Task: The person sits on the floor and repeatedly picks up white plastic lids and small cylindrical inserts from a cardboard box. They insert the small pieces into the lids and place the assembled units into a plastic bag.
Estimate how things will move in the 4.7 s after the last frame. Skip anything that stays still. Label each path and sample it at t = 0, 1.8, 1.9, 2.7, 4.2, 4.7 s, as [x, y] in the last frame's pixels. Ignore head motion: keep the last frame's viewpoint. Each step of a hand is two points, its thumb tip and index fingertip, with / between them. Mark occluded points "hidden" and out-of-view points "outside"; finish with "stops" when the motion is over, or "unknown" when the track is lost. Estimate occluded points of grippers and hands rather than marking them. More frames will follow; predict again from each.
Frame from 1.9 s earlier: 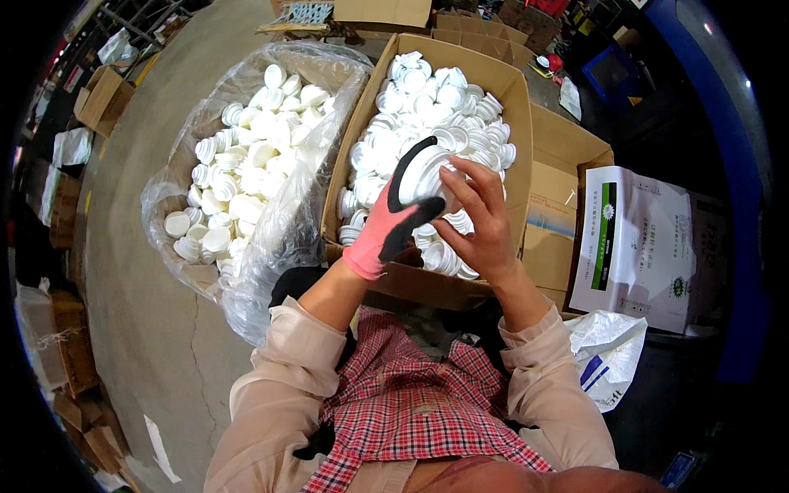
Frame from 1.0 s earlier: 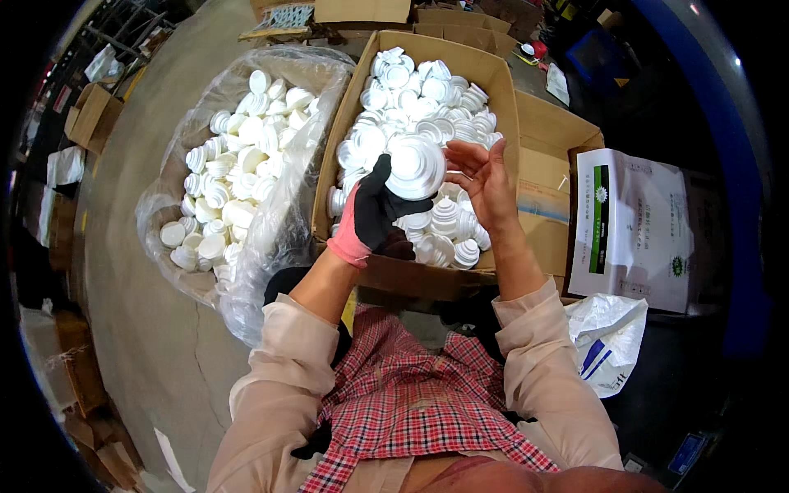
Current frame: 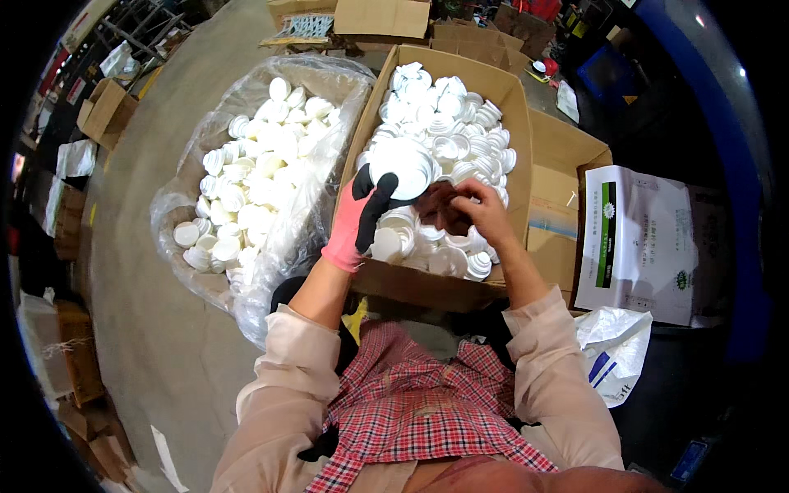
white stepped plastic lid assembly: [401, 169] [277, 147] [261, 160] hidden hidden hidden
brown cloth: [443, 207] [433, 266] stops
white round plastic lid: hidden hidden hidden [374, 182] [427, 185] [414, 184]
left hand: [391, 178]/[398, 168] [292, 171]/[317, 154] [281, 175]/[310, 162] [332, 165]/[378, 158] [421, 197]/[431, 162] [422, 192]/[420, 158]
right hand: [450, 205]/[449, 198] [441, 251]/[433, 244] [440, 243]/[434, 236] [405, 204]/[405, 179] [440, 223]/[446, 166] [423, 219]/[447, 166]

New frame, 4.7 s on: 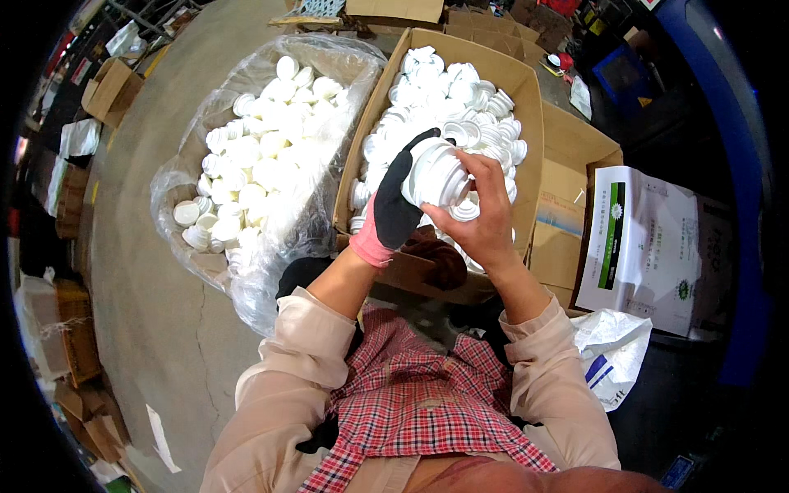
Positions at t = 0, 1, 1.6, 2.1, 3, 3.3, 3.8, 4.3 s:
brown cloth: [436, 256] [436, 256] [436, 256] [436, 256] [440, 259] [486, 236] [487, 244] [487, 244]
white round plastic lid: [424, 170] [437, 182] [427, 165] [423, 183] [308, 154] [276, 147] stops
white stepped plastic cap: [446, 177] [464, 187] [433, 164] [430, 183] hidden hidden hidden hidden
left hand: [432, 179]/[432, 143] [463, 204]/[459, 153] [403, 149]/[432, 150] [412, 166]/[430, 164] [322, 138]/[348, 134] [338, 136]/[361, 130] [364, 141]/[383, 135] [344, 134]/[358, 124]
right hand: [432, 207]/[460, 153] [488, 188]/[475, 147] [509, 152]/[476, 139] [429, 228]/[448, 156] [431, 254]/[422, 236] [491, 233]/[481, 225] [422, 247]/[409, 228] [431, 168]/[449, 146]

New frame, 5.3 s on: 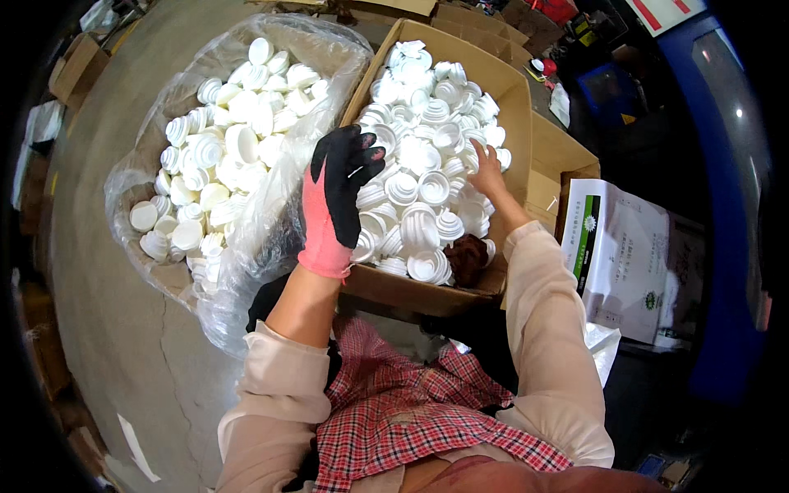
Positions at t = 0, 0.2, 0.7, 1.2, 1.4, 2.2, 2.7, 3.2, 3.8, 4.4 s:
white round plastic lid: hidden hidden hidden hidden [510, 243] [506, 209] [523, 199] [542, 189] [464, 242] [437, 241]
white round plastic lid: hidden hidden hidden [520, 154] [520, 154] [520, 154] [536, 164] [552, 174] hidden hidden
left hand: [339, 144]/[358, 131] [351, 140]/[368, 131] [354, 141]/[366, 126] [372, 148]/[386, 139] [369, 155]/[383, 143] [392, 151]/[393, 153] [384, 147]/[384, 160] [398, 225]/[393, 190] [468, 238]/[472, 223] [445, 256]/[444, 227]
right hand: [470, 179]/[470, 140] [474, 176]/[465, 142] [479, 203]/[470, 181] [516, 274]/[518, 260] [537, 262]/[543, 253] [497, 209]/[518, 203] [500, 152]/[507, 157] [533, 180]/[549, 170] [472, 279]/[501, 203] [466, 267]/[471, 264]

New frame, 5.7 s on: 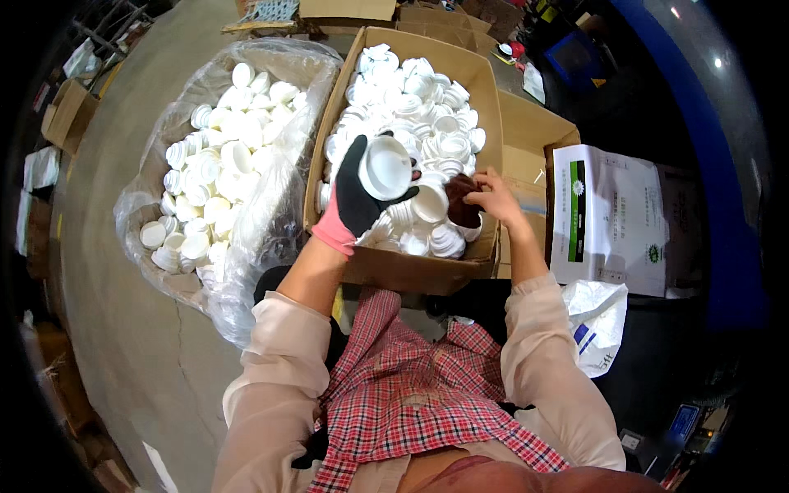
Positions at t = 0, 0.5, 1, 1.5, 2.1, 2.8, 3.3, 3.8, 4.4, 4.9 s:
brown cloth: [464, 201] [403, 199] [437, 200] [417, 234] [375, 219] [400, 230] [421, 205] [390, 220] [451, 237] [451, 237]
white round plastic lid: hidden hidden hidden hidden hidden [395, 176] [404, 168] [359, 171] [363, 164] [380, 165]
white stepped plastic cap: hidden hidden hidden hidden hidden hidden hidden hidden [423, 174] [441, 154]
left hand: [398, 180]/[387, 148] [387, 170]/[393, 150] [391, 177]/[391, 151] [362, 158]/[351, 150] [346, 157]/[342, 143] [395, 191]/[398, 169] [406, 185]/[412, 169] [338, 160]/[351, 147] [330, 140]/[378, 131] [378, 161]/[381, 141]
right hand: [460, 203]/[458, 192] [406, 211]/[404, 194] [446, 179]/[442, 167] [413, 224]/[402, 210] [384, 213]/[373, 195] [394, 207]/[383, 194] [419, 184]/[408, 170] [391, 214]/[392, 203] [424, 195]/[432, 182] [434, 178]/[450, 133]

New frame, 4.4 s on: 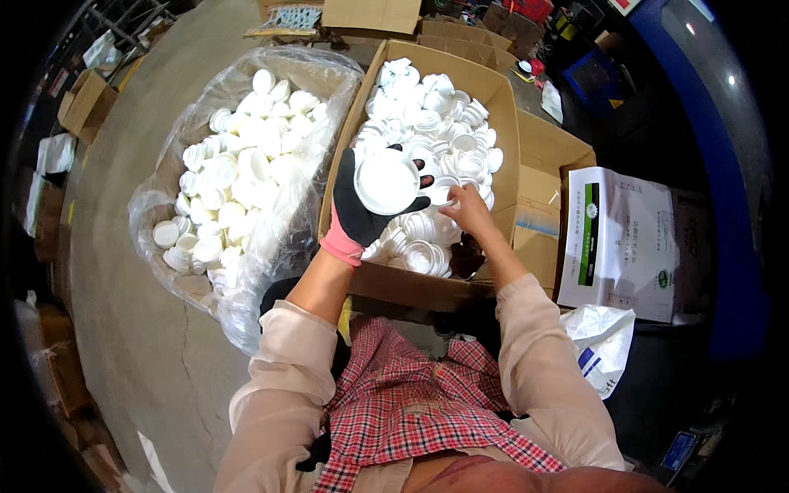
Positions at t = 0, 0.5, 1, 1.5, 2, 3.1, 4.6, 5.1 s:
brown cloth: [466, 255] [466, 255] [466, 255] [466, 255] [466, 255] [466, 255] [464, 209] [467, 262]
white round plastic lid: [386, 181] [403, 183] [423, 191] [418, 187] [418, 187] [421, 189] [432, 199] [437, 185]
white stepped plastic cap: [444, 192] [465, 178] [443, 192] [437, 189] [437, 189] [422, 186] [434, 198] [438, 184]
left hand: [354, 155]/[403, 149] [401, 180]/[405, 158] [439, 217]/[433, 163] [426, 211]/[424, 165] [429, 204]/[426, 161] [387, 168]/[417, 166] [423, 190]/[431, 178] [428, 186]/[434, 174]
right hand: [443, 213]/[452, 200] [456, 201]/[475, 157] [433, 226]/[450, 169] [430, 222]/[444, 172] [429, 222]/[440, 173] [429, 226]/[445, 161] [465, 209]/[461, 193] [459, 207]/[454, 193]

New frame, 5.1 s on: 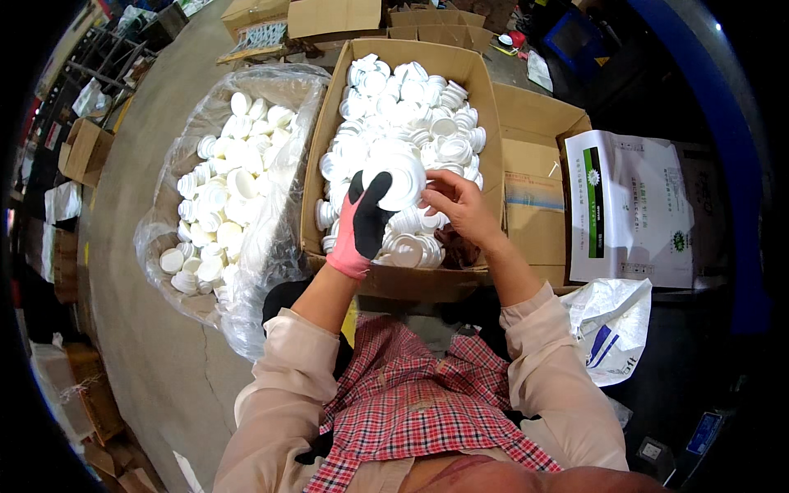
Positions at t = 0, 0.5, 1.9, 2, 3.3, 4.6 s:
white round plastic lid: [393, 179] [342, 180] hidden hidden hidden hidden
white stepped plastic cap: [394, 177] [343, 178] hidden hidden hidden hidden
white round plastic lid: hidden hidden [346, 181] [345, 180] [360, 189] [365, 186]
left hand: [382, 182]/[390, 167] [311, 200]/[324, 174] [302, 160]/[344, 141] [302, 160]/[345, 142] [381, 202]/[361, 159] [371, 195]/[368, 154]
right hand: [425, 197]/[420, 183] [410, 194]/[406, 187] [416, 223]/[396, 213] [416, 223]/[396, 213] [380, 217]/[377, 162] [383, 220]/[380, 163]

